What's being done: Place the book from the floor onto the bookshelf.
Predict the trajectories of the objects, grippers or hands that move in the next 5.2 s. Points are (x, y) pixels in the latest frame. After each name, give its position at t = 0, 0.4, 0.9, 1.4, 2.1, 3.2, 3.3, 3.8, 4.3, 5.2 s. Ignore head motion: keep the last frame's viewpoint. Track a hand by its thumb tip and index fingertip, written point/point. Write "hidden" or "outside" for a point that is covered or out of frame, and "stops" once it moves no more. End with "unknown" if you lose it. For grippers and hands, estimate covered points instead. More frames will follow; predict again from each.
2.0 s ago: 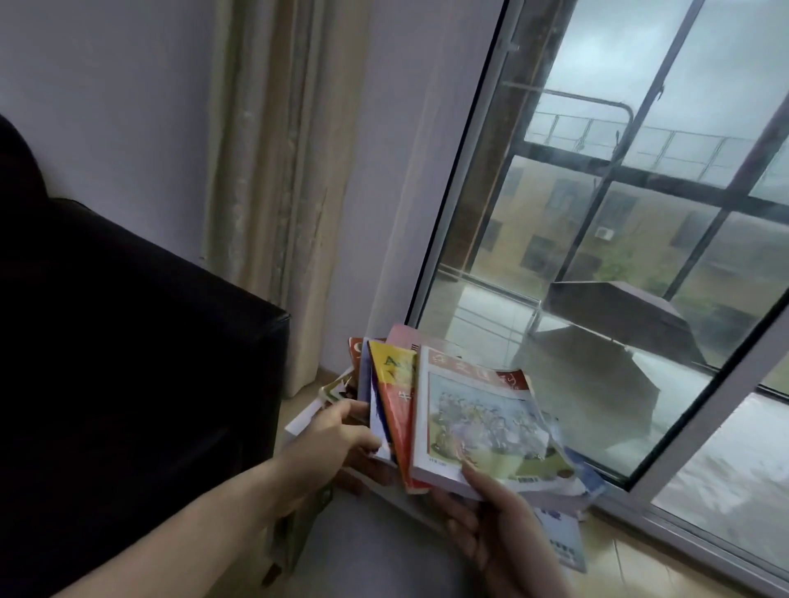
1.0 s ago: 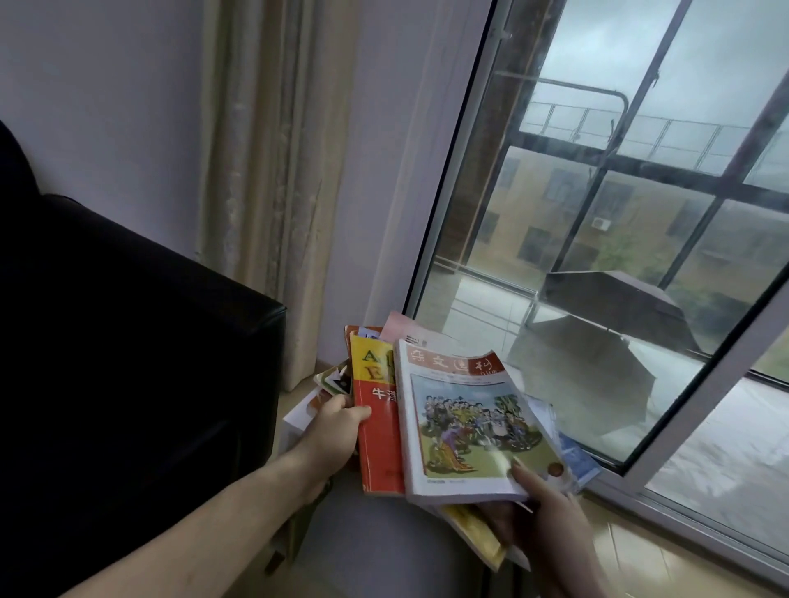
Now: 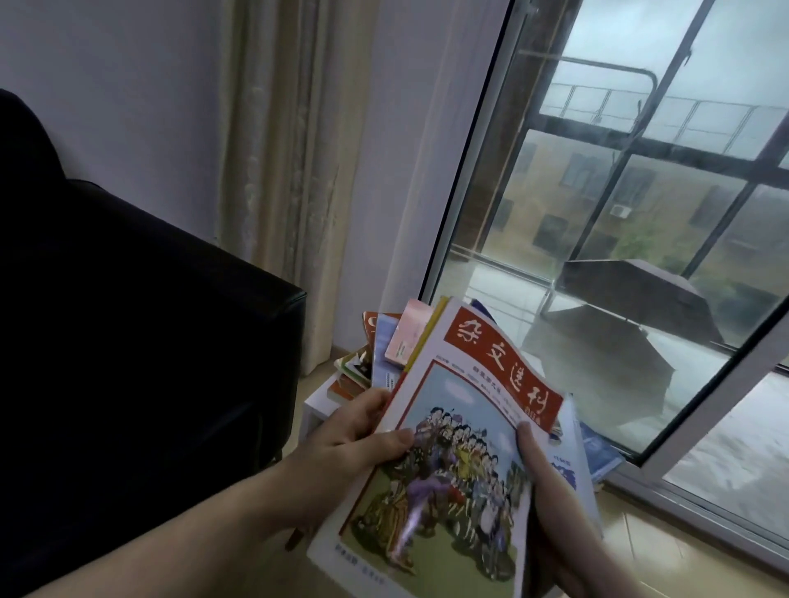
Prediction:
stack of books with illustrated red-and-white magazine on top: (444, 469) (363, 557) (348, 591) (366, 577) (349, 490) (336, 486) (335, 487) (330, 488) (327, 488) (333, 492)
left hand: (414, 435)/(416, 404) (324, 489)/(331, 463) (306, 534)/(311, 501) (363, 530)/(351, 500) (360, 466)/(352, 455) (340, 465)/(323, 449) (336, 464)/(322, 448) (338, 462)/(321, 439) (304, 450)/(297, 456) (341, 389)/(336, 396)
right hand: (505, 422)/(476, 432) (394, 496)/(387, 496) (369, 520)/(367, 537) (380, 586)/(427, 518) (326, 529)/(355, 493) (297, 514)/(322, 490) (296, 514)/(327, 487) (293, 519)/(325, 489) (296, 520)/(329, 486) (407, 442)/(402, 428)

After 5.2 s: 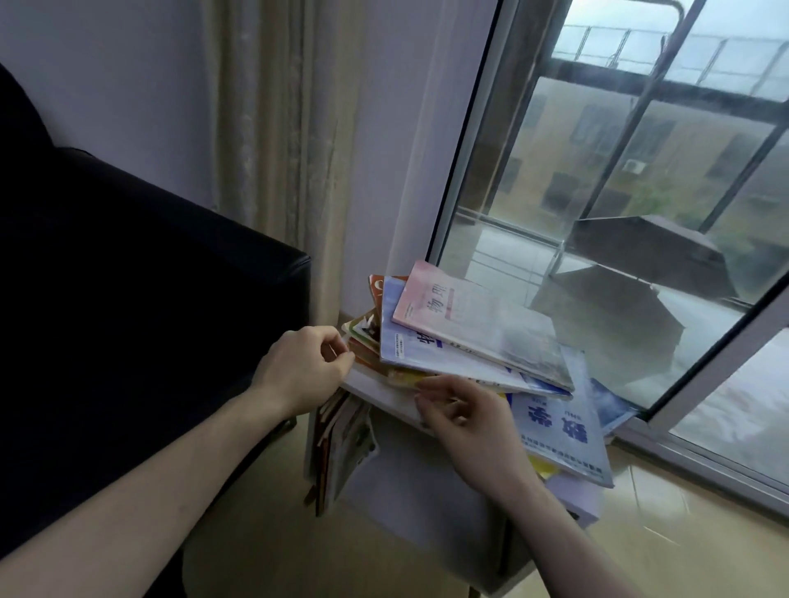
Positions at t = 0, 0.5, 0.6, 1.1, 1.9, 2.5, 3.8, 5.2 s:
pink physics textbook with lightning cover: (481, 323) (481, 323) (481, 323) (486, 324) (528, 307) (461, 342) (574, 377) (400, 390)
blue physics textbook with satellite cover: (450, 358) (450, 358) (450, 358) (454, 351) (443, 354) (449, 389) (305, 422) (310, 409)
left hand: (354, 349)/(349, 356) (387, 339)/(383, 352) (395, 340)/(392, 352) (367, 326)/(381, 336) (367, 324)/(381, 324) (375, 328)/(395, 320) (278, 316)/(296, 325) (276, 305)/(299, 323)
right hand: (423, 399)/(417, 385) (543, 364)/(563, 345) (542, 366)/(561, 352) (569, 388)/(568, 372) (594, 373)/(581, 348) (544, 385)/(538, 386) (569, 419)/(558, 418) (399, 509)/(397, 467)

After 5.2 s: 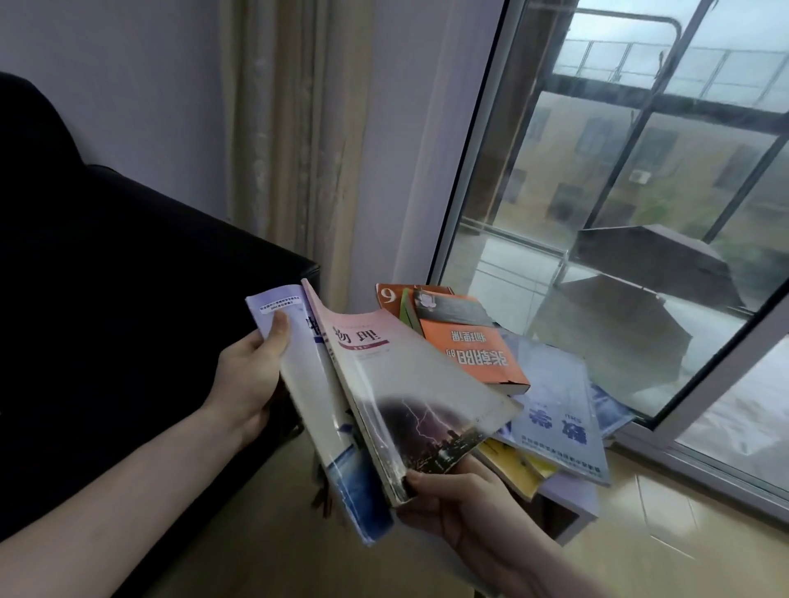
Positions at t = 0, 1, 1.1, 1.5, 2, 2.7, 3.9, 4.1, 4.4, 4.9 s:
pink physics textbook with lightning cover: (401, 388) (379, 384) (355, 372) (349, 407) (340, 489) (395, 539) (396, 487) (381, 475) (367, 476) (357, 464)
blue physics textbook with satellite cover: (318, 407) (308, 410) (311, 401) (311, 426) (319, 505) (354, 575) (372, 509) (365, 499) (354, 490) (343, 478)
left hand: (287, 311)/(308, 327) (290, 328)/(302, 331) (280, 310)/(294, 312) (316, 325)/(335, 318) (268, 356)/(277, 412) (369, 503)/(360, 500) (389, 437)/(384, 446) (378, 416)/(375, 432) (371, 412)/(372, 424) (358, 426)/(347, 430)
right hand: (400, 498)/(398, 462) (395, 491)/(398, 446) (411, 455)/(406, 437) (387, 442)/(342, 497) (411, 522)/(403, 526) (427, 552)/(429, 564) (398, 574)/(407, 497) (381, 555)/(394, 494) (350, 526)/(373, 479) (343, 499)/(365, 474)

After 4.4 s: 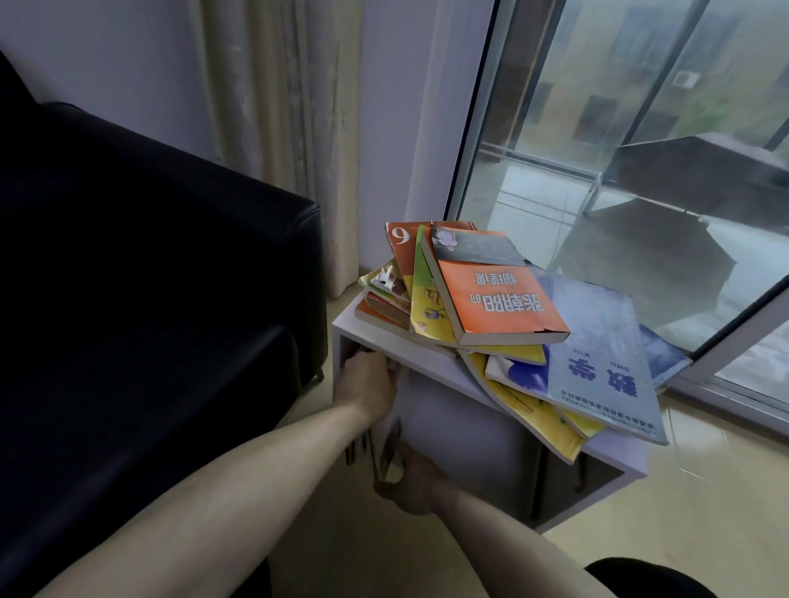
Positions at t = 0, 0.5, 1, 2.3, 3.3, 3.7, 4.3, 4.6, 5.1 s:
pink physics textbook with lightning cover: (388, 432) (376, 416) (373, 412) (373, 410) (376, 430) (383, 432) (383, 435) (382, 440) (383, 453)
blue physics textbook with satellite cover: (375, 446) (363, 433) (360, 432) (360, 430) (359, 436) (363, 436) (361, 439) (359, 440) hidden
left hand: (388, 367)/(390, 378) (374, 381)/(364, 387) (377, 373)/(362, 382) (371, 371)/(361, 376) (379, 373)/(363, 375) (369, 375)/(365, 373) (354, 375)/(357, 372) (363, 385)/(356, 378) (407, 364)/(387, 361)
right hand: (373, 480)/(394, 432) (365, 452)/(387, 425) (365, 442)/(381, 407) (368, 448)/(386, 406) (417, 476)/(409, 428) (414, 491)/(408, 448) (408, 491)/(399, 451) (411, 489)/(399, 450) (484, 369)/(474, 354)

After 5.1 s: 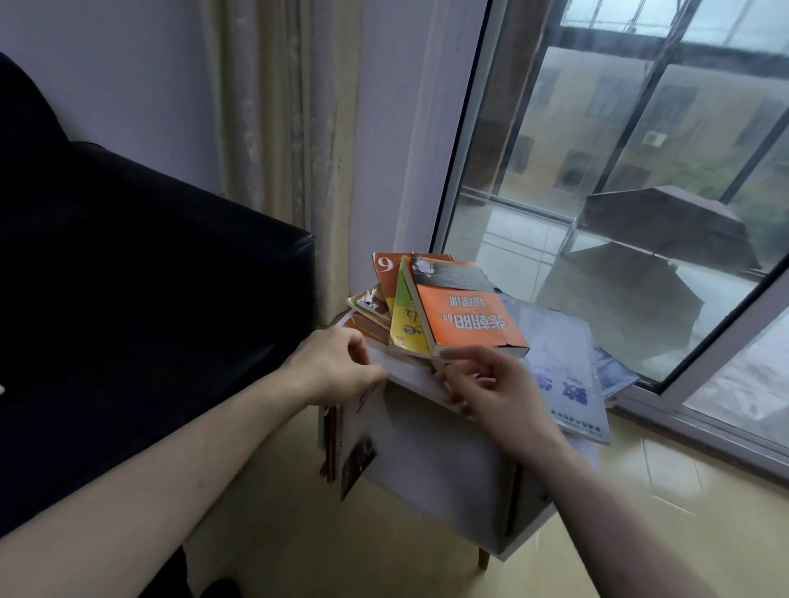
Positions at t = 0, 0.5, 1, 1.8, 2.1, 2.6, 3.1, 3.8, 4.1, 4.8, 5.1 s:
thick orange and black book: (465, 307) (465, 307) (460, 307) (494, 328) (509, 332) (527, 333) (475, 383) (390, 499) (420, 459) (421, 513) (426, 531)
yellow-green Advance English textbook: (409, 321) (409, 321) (406, 319) (425, 336) (430, 345) (426, 333) (337, 339) (322, 451) (389, 382) (338, 484) (336, 507)
left hand: (385, 369)/(368, 366) (405, 340)/(392, 342) (404, 327)/(400, 340) (406, 336)/(404, 341) (392, 334)/(393, 344) (393, 331)/(391, 318) (324, 258)/(331, 271) (370, 376)/(376, 393) (330, 395)/(345, 392) (380, 409)/(385, 426) (390, 436)/(394, 453)
right hand: (449, 368)/(440, 356) (507, 331)/(536, 329) (498, 331)/(502, 349) (532, 337)/(536, 335) (583, 335)/(559, 333) (597, 348)/(570, 346) (552, 311)/(522, 334) (406, 415)/(389, 403) (465, 376)/(447, 375) (424, 431)/(419, 429) (417, 459)/(412, 450)

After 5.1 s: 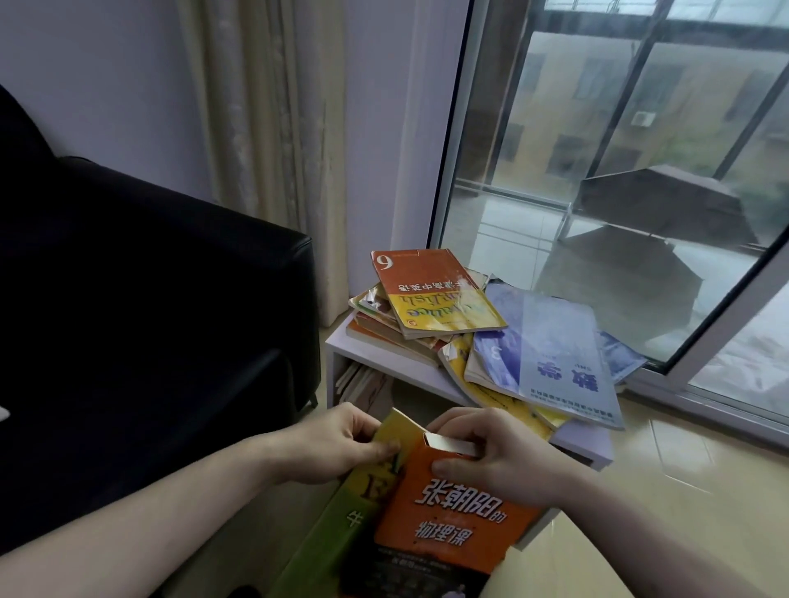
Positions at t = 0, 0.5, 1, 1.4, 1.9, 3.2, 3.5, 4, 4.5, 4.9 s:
thick orange and black book: (444, 530) (426, 509) (389, 507) (392, 493) (432, 482) (370, 438) (371, 437) (373, 434) stops
yellow-green Advance English textbook: (351, 512) (383, 461) (376, 438) (386, 460) (413, 464) (353, 425) stops
left hand: (402, 438)/(407, 454) (409, 498)/(420, 462) (410, 476)/(394, 460) (410, 495)/(392, 480) (396, 492)/(401, 458) (355, 404)/(356, 396) (356, 404)/(355, 392) (350, 405)/(345, 395) (364, 363)/(361, 351) (398, 346)/(387, 322)
right hand: (431, 459)/(425, 450) (424, 454)/(420, 436) (438, 412)/(455, 441) (426, 429)/(406, 505) (442, 451)/(441, 464) (372, 388)/(370, 399) (381, 395)/(376, 402) (374, 424)/(373, 441) (398, 398)/(382, 377) (473, 344)/(466, 323)

